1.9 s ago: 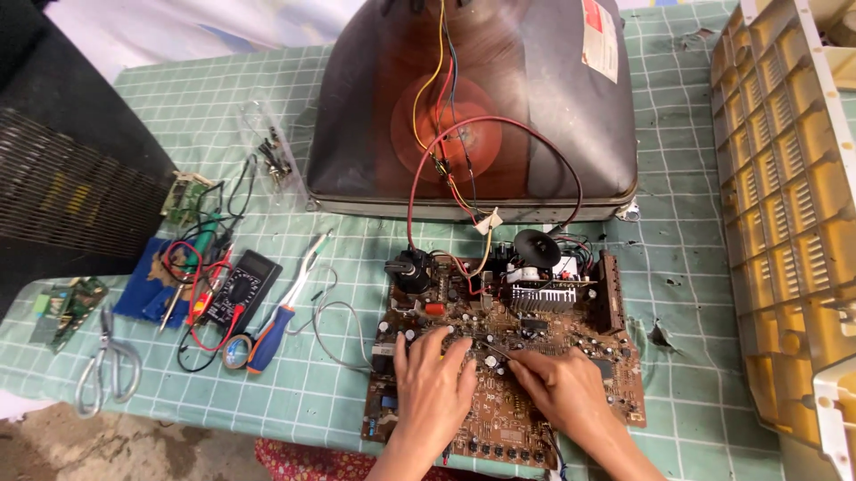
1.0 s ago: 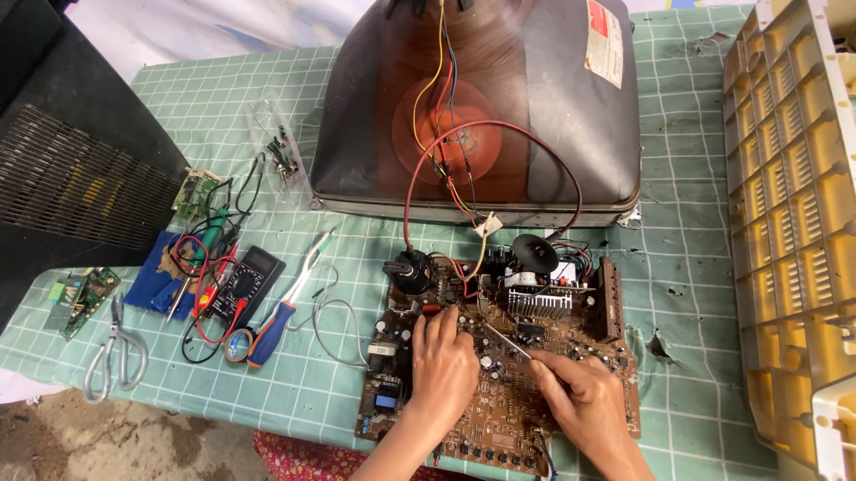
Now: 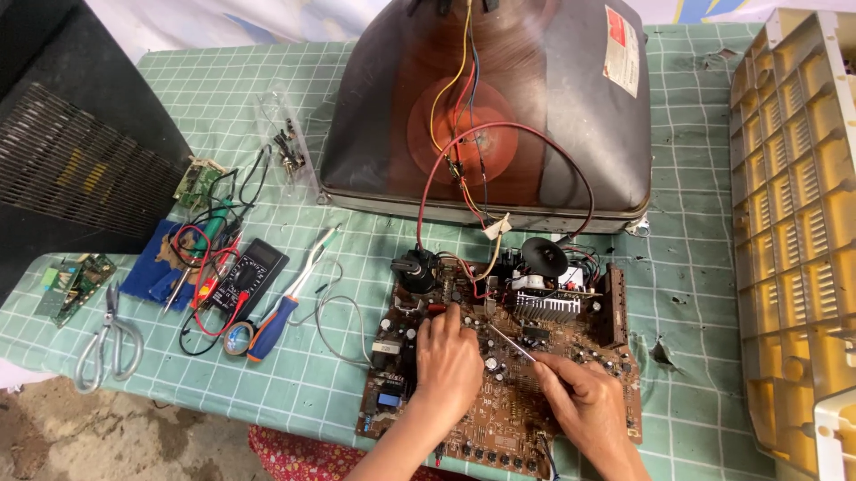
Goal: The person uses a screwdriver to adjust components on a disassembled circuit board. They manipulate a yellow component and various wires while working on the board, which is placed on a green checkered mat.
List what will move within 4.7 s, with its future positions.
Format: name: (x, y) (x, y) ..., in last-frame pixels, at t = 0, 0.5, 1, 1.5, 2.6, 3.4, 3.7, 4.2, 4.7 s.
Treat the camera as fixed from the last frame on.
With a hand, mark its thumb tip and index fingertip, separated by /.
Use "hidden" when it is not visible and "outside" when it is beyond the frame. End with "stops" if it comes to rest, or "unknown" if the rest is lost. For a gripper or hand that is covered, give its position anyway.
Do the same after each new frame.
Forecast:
thin metal screwdriver: (515, 345) (512, 345) (511, 345) (511, 345) (512, 361) (501, 356) (501, 357) stops
left hand: (464, 352)/(466, 340) (467, 350)/(468, 343) (478, 353)/(471, 346) (470, 352)/(472, 352) (469, 355)/(468, 351) (473, 350)/(470, 352) stops
right hand: (538, 369)/(531, 360) (534, 369)/(529, 358) (532, 369)/(528, 360) (535, 369)/(529, 358) (524, 377)/(527, 372) (520, 374)/(522, 370) stops

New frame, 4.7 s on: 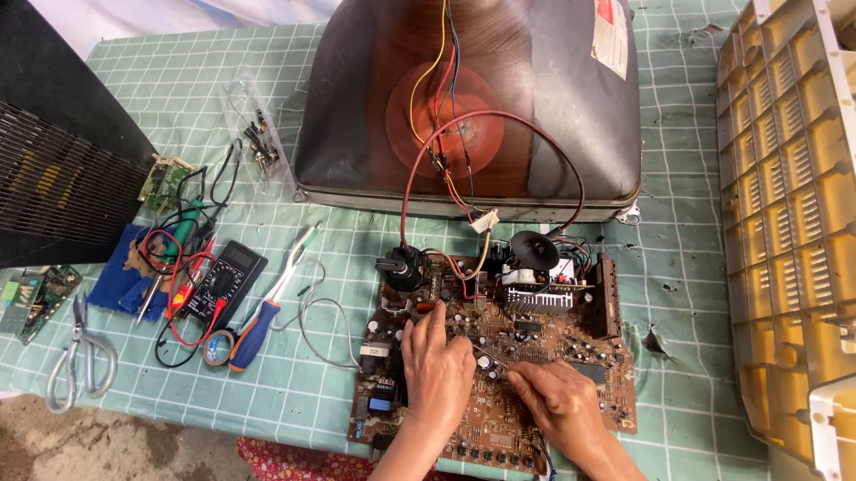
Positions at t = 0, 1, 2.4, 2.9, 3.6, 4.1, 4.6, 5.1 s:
thin metal screwdriver: (496, 362) (501, 360) (494, 353) (488, 346) (521, 318) (513, 353) (504, 388) (495, 424)
left hand: (469, 350)/(467, 355) (464, 353)/(458, 342) (463, 347)/(465, 348) (371, 381)/(367, 381) (195, 429)/(195, 423) (239, 374)/(245, 357) (216, 413)/(212, 407) outside
right hand: (510, 377)/(512, 371) (513, 372)/(518, 373) (514, 378)/(514, 370) (512, 369)/(510, 358) (551, 334)/(552, 325) unknown

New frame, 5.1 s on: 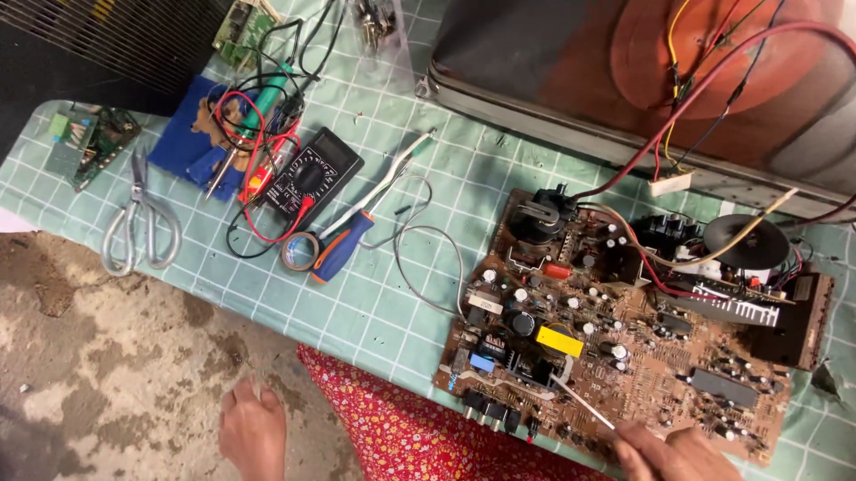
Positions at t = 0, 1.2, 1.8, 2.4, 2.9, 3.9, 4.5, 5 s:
thin metal screwdriver: (586, 405) (561, 389) (551, 387) (566, 387) (559, 377) (589, 338) (596, 341) (591, 345)
left hand: (265, 389)/(248, 379) (511, 372)/(510, 352) (504, 360)/(507, 348) (498, 357)/(503, 343) (496, 358)/(501, 340) (495, 363)/(503, 350) stops
right hand: (617, 449)/(609, 438) (568, 406)/(571, 411) (558, 397)/(571, 402) (571, 413)/(589, 428) (579, 399)/(576, 420) (603, 365)/(607, 355) (611, 364)/(612, 355) (599, 371)/(610, 356)

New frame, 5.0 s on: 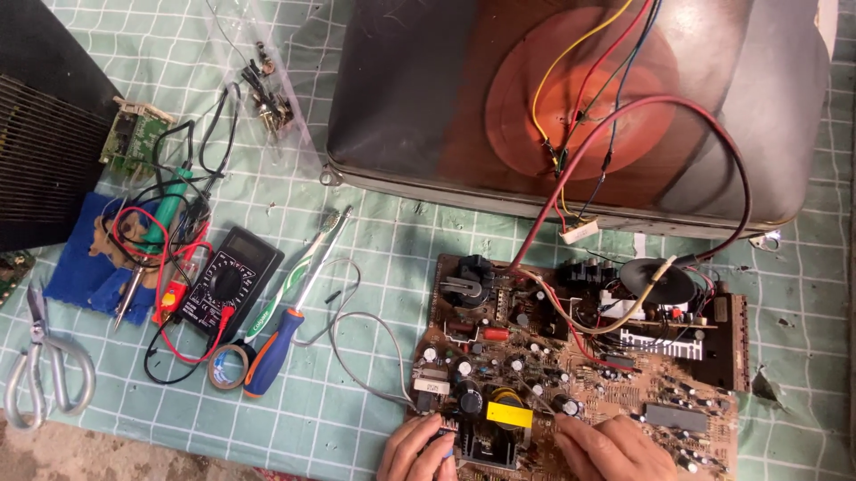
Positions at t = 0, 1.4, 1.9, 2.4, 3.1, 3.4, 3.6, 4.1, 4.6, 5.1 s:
thin metal screwdriver: (542, 406) (536, 412) (529, 407) (525, 403) (512, 384) (518, 389) (530, 402) (527, 401) (513, 388) (523, 397)
left hand: (445, 450)/(451, 434) (539, 458)/(501, 395) (537, 456)/(502, 396) (536, 455)/(502, 400) (536, 455)/(504, 403) (537, 455)/(504, 399) stops
right hand: (555, 433)/(562, 416) (547, 447)/(550, 425) (537, 447)/(542, 419) (539, 441)/(542, 413) (542, 445)/(530, 398) (538, 447)/(536, 404) (553, 447)/(546, 413) (547, 439)/(544, 414) (533, 437)/(530, 398) (535, 439)/(537, 404)

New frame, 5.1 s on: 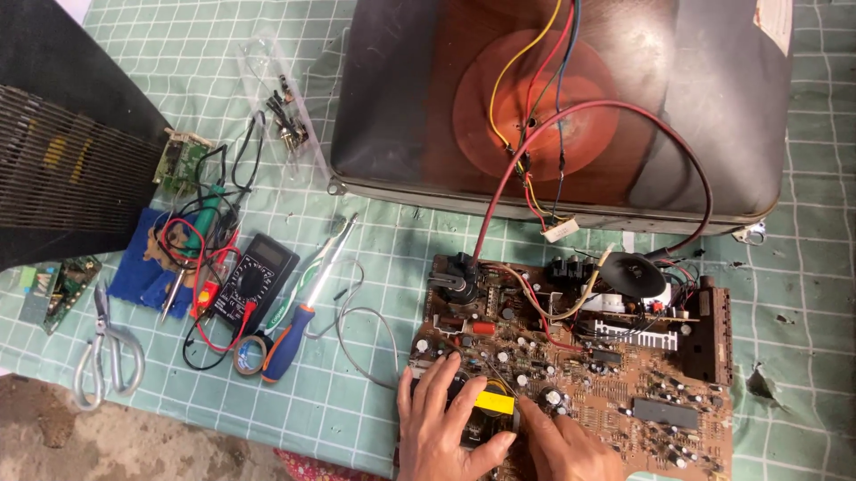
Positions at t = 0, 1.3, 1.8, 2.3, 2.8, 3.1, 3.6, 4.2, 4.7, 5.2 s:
right hand: (519, 428)/(521, 395) (537, 431)/(532, 400) (529, 432)/(527, 399) (523, 424)/(523, 385) (531, 433)/(527, 396) (527, 432)/(526, 391) (525, 426)/(526, 386) stops

